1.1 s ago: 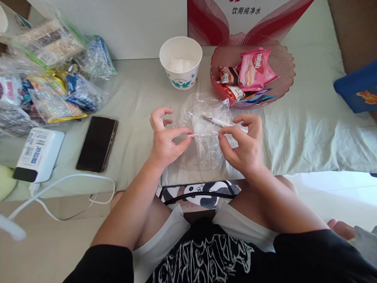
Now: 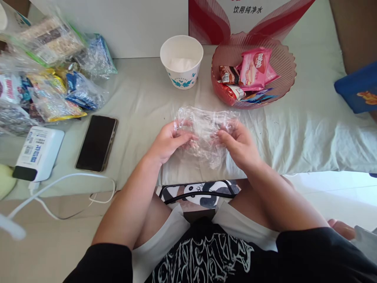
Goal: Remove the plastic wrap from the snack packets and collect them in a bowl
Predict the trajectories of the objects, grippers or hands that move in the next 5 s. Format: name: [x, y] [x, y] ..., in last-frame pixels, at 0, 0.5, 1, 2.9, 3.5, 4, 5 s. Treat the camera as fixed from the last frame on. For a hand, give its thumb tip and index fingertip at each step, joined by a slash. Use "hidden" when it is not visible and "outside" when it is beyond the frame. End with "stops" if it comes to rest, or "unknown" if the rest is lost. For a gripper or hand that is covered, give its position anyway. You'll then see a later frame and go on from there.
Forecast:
blue snack packet in plastic wrap: [86, 91] [86, 91] [86, 91] [86, 91] [86, 91] [115, 99] [186, 118]
left hand: [197, 136]/[191, 126] [186, 130]/[181, 124] [182, 129]/[178, 117] [152, 123]/[152, 130] [162, 131]/[164, 138] [168, 134]/[173, 134] [184, 120]/[181, 108]

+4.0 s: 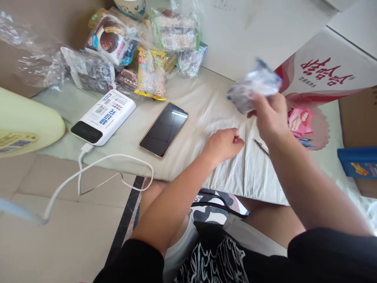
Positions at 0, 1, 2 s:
blue snack packet in plastic wrap: [201, 96] [260, 135] [249, 121]
left hand: [239, 141]/[240, 143] [259, 136]/[248, 125] [250, 128]/[239, 110]

